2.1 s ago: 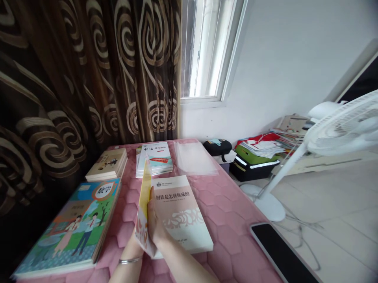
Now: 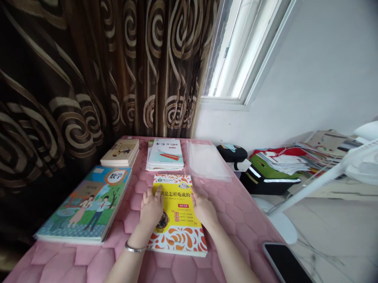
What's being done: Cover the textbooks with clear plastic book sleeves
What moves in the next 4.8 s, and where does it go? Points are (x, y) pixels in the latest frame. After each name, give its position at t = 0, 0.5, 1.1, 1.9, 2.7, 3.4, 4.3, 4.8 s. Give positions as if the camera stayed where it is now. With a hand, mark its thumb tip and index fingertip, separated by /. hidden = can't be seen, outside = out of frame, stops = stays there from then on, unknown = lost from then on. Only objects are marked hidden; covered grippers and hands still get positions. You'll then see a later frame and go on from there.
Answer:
left hand: (159, 197)/(159, 186) (177, 184)/(174, 175) (166, 196)/(164, 183) (176, 184)/(174, 175) (167, 226)/(170, 207) (166, 227)/(170, 207) (165, 233)/(170, 213) (166, 233)/(169, 213)
right hand: (193, 195)/(191, 186) (192, 196)/(191, 187) (177, 195)/(172, 185) (181, 184)/(183, 176) (180, 184)/(182, 176) (186, 223)/(186, 205) (170, 230)/(171, 211) (173, 203)/(173, 190)

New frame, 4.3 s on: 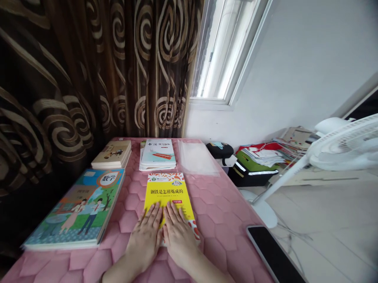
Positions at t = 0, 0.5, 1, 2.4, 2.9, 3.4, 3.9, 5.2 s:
yellow paperback book with orange patterned borders: (168, 207) (169, 208) (170, 207) (167, 207) (170, 205) (173, 190) (170, 202) (173, 211)
clear plastic book sleeve: (168, 207) (169, 208) (170, 208) (167, 207) (170, 205) (173, 190) (171, 202) (167, 188)
right hand: (166, 226)/(165, 208) (168, 201)/(167, 189) (144, 197)/(138, 196) (183, 200)/(187, 188) (183, 197)/(185, 189) (178, 184)/(178, 178) (180, 215)/(170, 210) (186, 183)/(182, 187)

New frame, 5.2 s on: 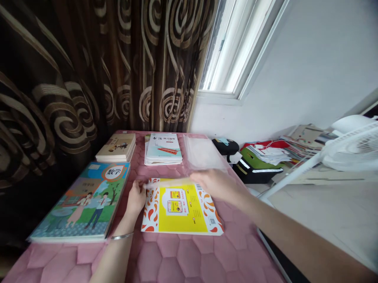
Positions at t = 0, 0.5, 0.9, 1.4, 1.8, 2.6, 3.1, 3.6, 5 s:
clear plastic book sleeve: (174, 183) (168, 160) (170, 162) (174, 164) (174, 164) (174, 164) (174, 164) (174, 164) (177, 163)
left hand: (143, 185)/(143, 182) (152, 189)/(151, 182) (152, 190)/(152, 182) (153, 190)/(152, 182) (153, 190)/(153, 182) (152, 189)/(153, 182) (153, 188)/(153, 182) (146, 180)/(152, 187) (157, 165)/(155, 169)
right hand: (196, 180)/(191, 184) (183, 143)/(182, 144) (180, 147)/(178, 144) (167, 242)/(164, 213) (168, 234)/(165, 213) (170, 234)/(164, 215) (170, 232)/(164, 215) (173, 214)/(170, 216) (163, 200)/(159, 185)

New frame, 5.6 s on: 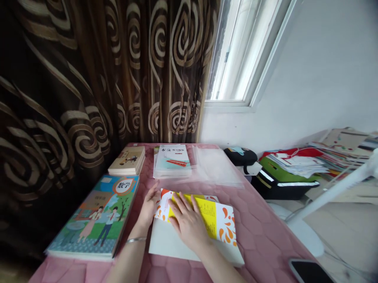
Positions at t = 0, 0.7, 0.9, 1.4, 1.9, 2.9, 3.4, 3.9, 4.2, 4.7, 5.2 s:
right hand: (171, 216)/(167, 200) (180, 204)/(171, 199) (199, 191)/(198, 182) (210, 189)/(214, 178) (209, 189)/(213, 180) (212, 187)/(217, 175) (212, 188)/(214, 178) (211, 189)/(214, 179) (211, 188)/(214, 178) (212, 187)/(213, 178) (211, 189)/(211, 188)

